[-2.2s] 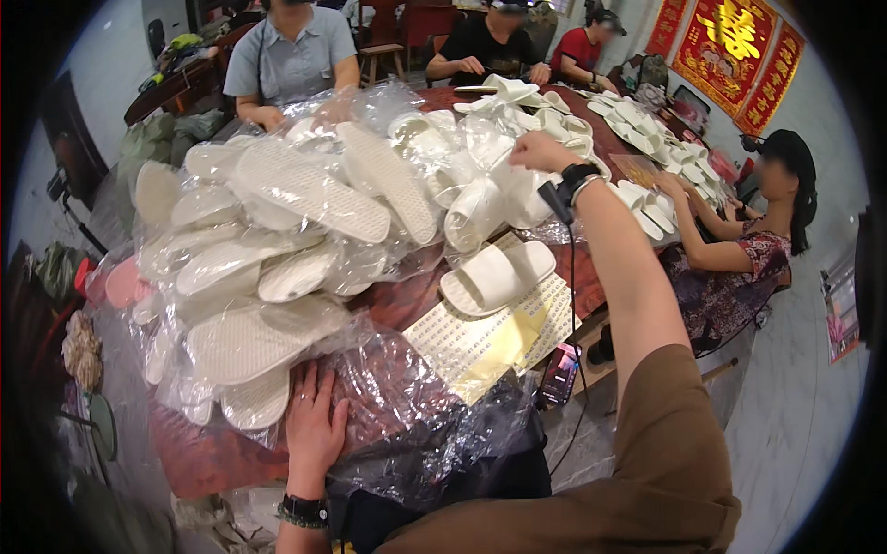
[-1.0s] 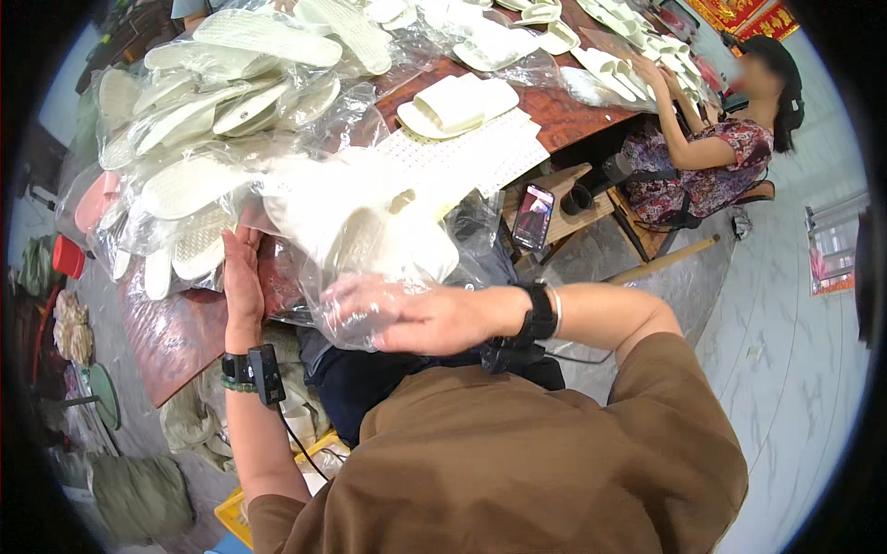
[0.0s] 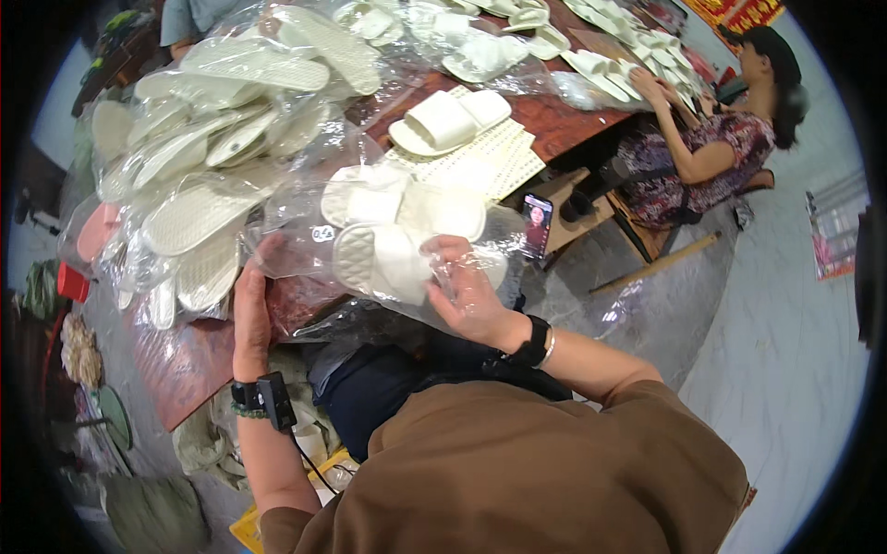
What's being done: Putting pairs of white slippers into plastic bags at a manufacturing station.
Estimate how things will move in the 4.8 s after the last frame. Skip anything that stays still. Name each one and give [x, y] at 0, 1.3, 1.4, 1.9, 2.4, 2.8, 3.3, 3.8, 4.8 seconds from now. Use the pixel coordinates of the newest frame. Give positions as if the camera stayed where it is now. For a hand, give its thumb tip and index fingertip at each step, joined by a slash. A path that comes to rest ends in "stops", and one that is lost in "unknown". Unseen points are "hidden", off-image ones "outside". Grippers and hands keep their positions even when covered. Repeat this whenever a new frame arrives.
pair of white slippers: [413, 235] [387, 256] [376, 259] [399, 264] [415, 260] [562, 149] [346, 246] [350, 253] [355, 251]
clear plastic bag: [381, 242] [354, 270] [352, 275] [337, 284] [339, 281] [374, 272] [370, 297] stops
left hand: [257, 259]/[278, 237] [271, 340]/[252, 310] [262, 330]/[252, 313] [277, 372]/[264, 374] [348, 317]/[318, 227] [335, 342]/[335, 235] [261, 245]/[265, 208] [297, 246]/[304, 209] [303, 245]/[305, 207]
right hand: [431, 285]/[430, 265] [420, 262]/[391, 252] [408, 270]/[379, 258] [415, 277]/[387, 271] [437, 270]/[423, 260] [574, 176]/[557, 144] [344, 252]/[344, 245] [360, 253]/[342, 230] [415, 227]/[408, 219]

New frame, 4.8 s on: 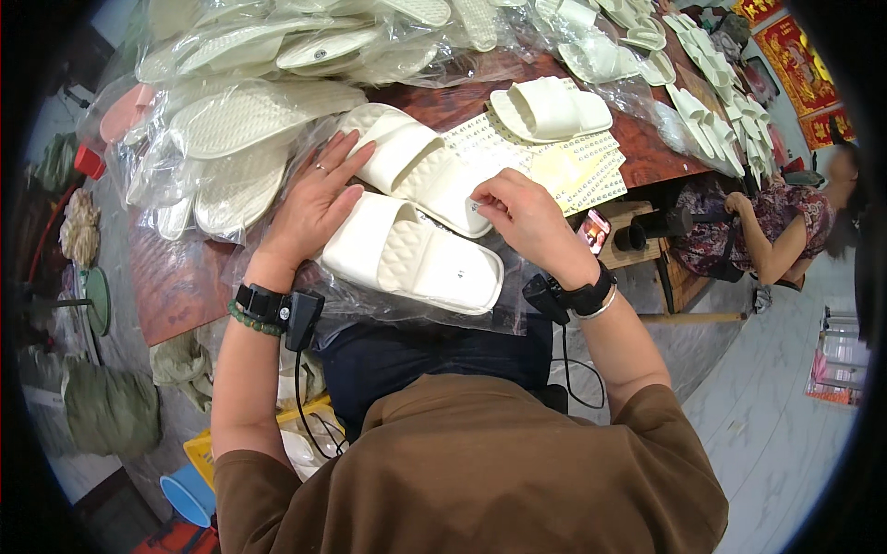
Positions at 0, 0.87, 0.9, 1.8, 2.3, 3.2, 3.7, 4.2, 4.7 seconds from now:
pair of white slippers: [412, 215] [412, 215] [412, 215] [412, 215] [404, 212] [662, 43] [646, 41] stops
pair of white slippers: [593, 48] [593, 48] [593, 48] [593, 48] [593, 48] [593, 48] [593, 48] [631, 40] [449, 221]
clear plastic bag: [601, 60] [601, 60] [601, 60] [601, 60] [601, 60] [601, 60] [601, 60] [635, 46] [442, 232]
left hand: [355, 189]/[370, 148] [357, 190]/[372, 146] [356, 191]/[371, 147] [360, 191]/[375, 148] [355, 190]/[367, 143] [342, 195]/[346, 153] [347, 199]/[351, 159] [346, 195]/[353, 152] [317, 155]/[340, 128]
right hand: [484, 209]/[479, 198] [484, 201]/[483, 195] [485, 200]/[484, 194] [446, 180]/[447, 171] [410, 220]/[408, 179] [693, 43]/[687, 36] [586, 51]/[609, 62] [662, 21]/[653, 30] [497, 220]/[515, 222]

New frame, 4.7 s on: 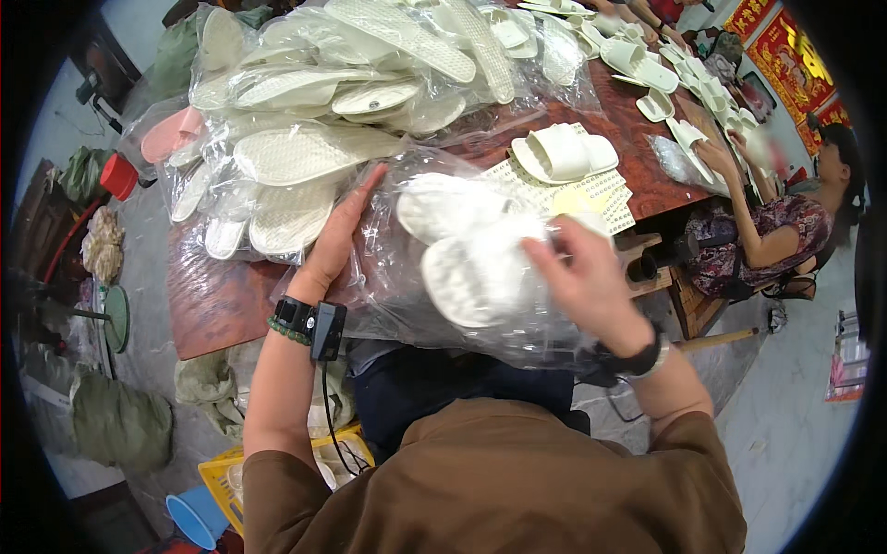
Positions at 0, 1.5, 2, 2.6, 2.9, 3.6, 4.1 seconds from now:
pair of white slippers: [485, 249] [438, 258] [426, 251] [416, 263] [408, 261] [397, 262] [399, 263]
clear plastic bag: [478, 260] [449, 288] [436, 272] [440, 281] [437, 277] [413, 274] [413, 282]
left hand: [365, 192]/[383, 170] [363, 255]/[370, 173] [357, 252]/[372, 178] [310, 286]/[349, 216] [323, 292]/[340, 232] [339, 309]/[350, 254] [352, 235]/[354, 200]
right hand: [525, 247]/[539, 250] [501, 326]/[487, 292] [442, 296]/[429, 232] [421, 273]/[414, 247] [417, 278]/[405, 240] [407, 274]/[394, 243] [415, 272]/[409, 247]

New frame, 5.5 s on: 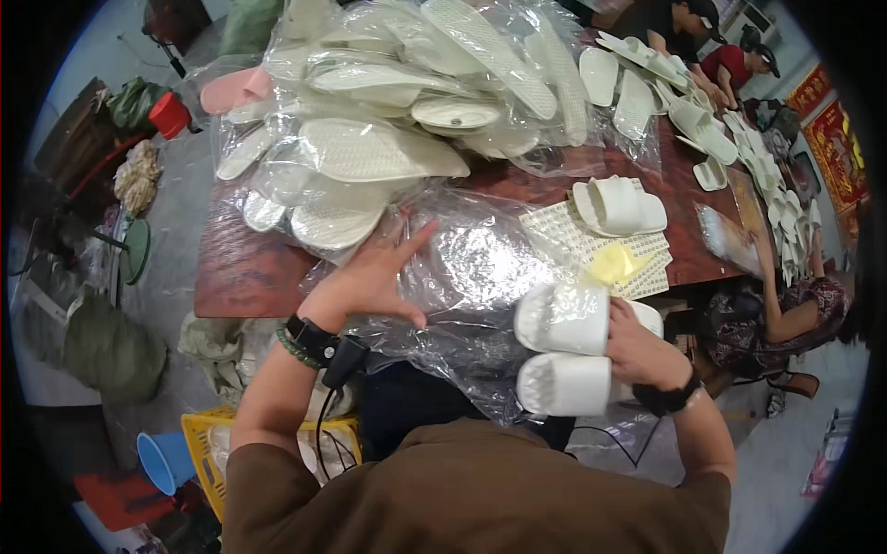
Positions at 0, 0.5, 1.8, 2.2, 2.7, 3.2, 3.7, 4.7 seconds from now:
pair of white slippers: [582, 346] [602, 268] [482, 281] stops
clear plastic bag: [471, 284] [460, 309] [472, 337] stops
left hand: [428, 324]/[433, 222] [427, 325]/[436, 217] [465, 279]/[470, 223] [445, 268]/[451, 213] [449, 275]/[453, 219] [459, 274]/[460, 217] [461, 272]/[460, 213] [468, 271]/[464, 211]
right hand: [591, 362]/[565, 340] [636, 283]/[620, 252] [498, 321]/[495, 258] [535, 337]/[547, 265] [534, 331]/[565, 268] [556, 304]/[562, 278] [548, 284]/[549, 279] [555, 282]/[560, 275]

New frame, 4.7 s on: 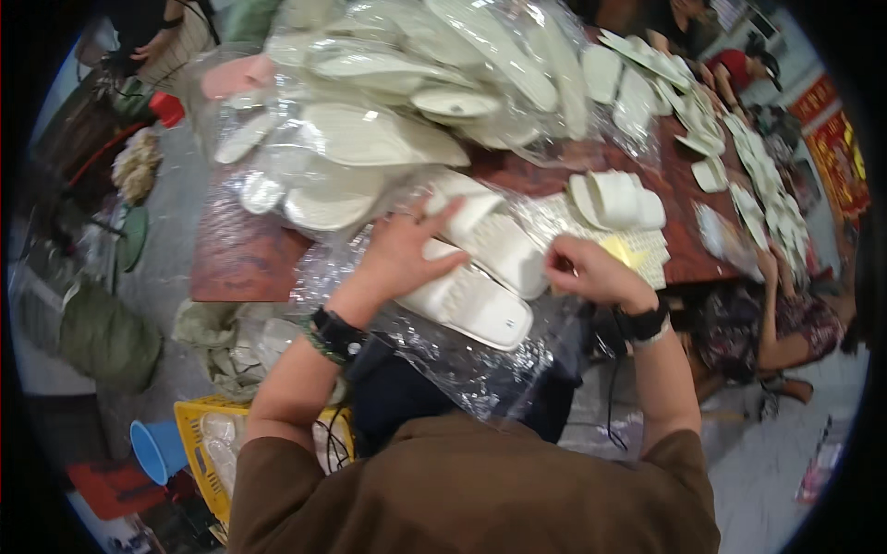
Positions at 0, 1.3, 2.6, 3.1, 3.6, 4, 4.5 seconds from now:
pair of white slippers: [468, 263] [468, 263] [715, 194] [708, 132] [700, 163] stops
pair of white slippers: [619, 90] [619, 90] [619, 90] [619, 90] [619, 90] [650, 116] [678, 136]
clear plastic bag: [622, 107] [622, 107] [622, 107] [622, 107] [611, 94] [654, 117] [704, 123]
left hand: [461, 262]/[458, 202] [463, 265]/[463, 207] [421, 245]/[424, 209] [420, 253]/[420, 209] [436, 259]/[433, 215] [441, 258]/[440, 217] [405, 209]/[420, 189]
right hand: [548, 275]/[553, 268] [511, 248]/[510, 240] [705, 204]/[702, 193] [664, 136]/[674, 146] [615, 123]/[622, 127] [686, 124]/[684, 118] [710, 261]/[733, 230]

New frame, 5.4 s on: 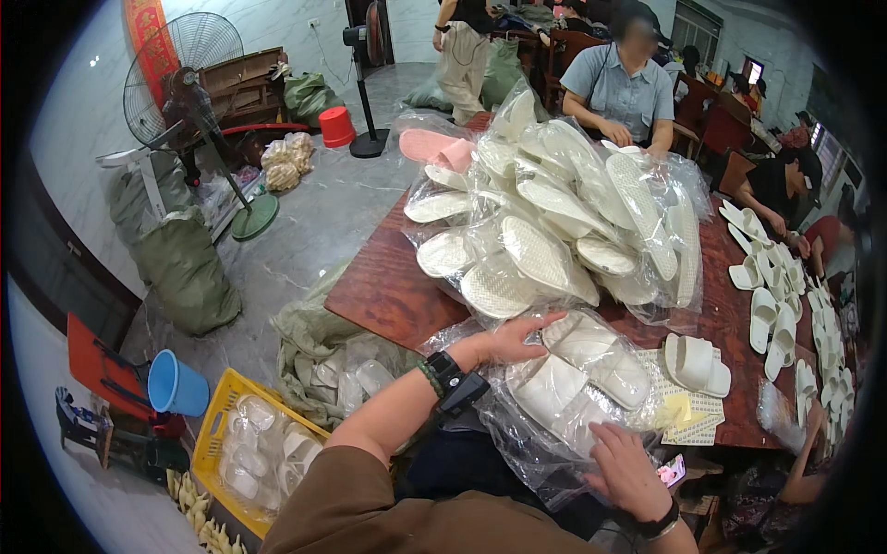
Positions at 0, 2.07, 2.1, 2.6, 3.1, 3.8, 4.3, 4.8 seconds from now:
pair of white slippers: [579, 385] [569, 375] [569, 375] [562, 372] [569, 382] [729, 446] [582, 376] [577, 378]
clear plastic bag: [568, 399] [581, 385] [580, 386] [575, 382] [587, 395] [593, 395] [575, 406] [575, 406]
left hand: [543, 355]/[566, 313] [539, 338]/[557, 309] [539, 342]/[557, 309] [541, 361]/[560, 318] [547, 351]/[555, 316] [538, 398]/[558, 331] [528, 311]/[541, 301] [561, 366]/[576, 331]
right hand: [590, 482]/[596, 453] [563, 416]/[590, 372] [563, 412]/[590, 369] [563, 382]/[570, 363] [567, 387]/[574, 375] [738, 465]/[742, 440] [588, 380]/[594, 366] [597, 390]/[604, 368]

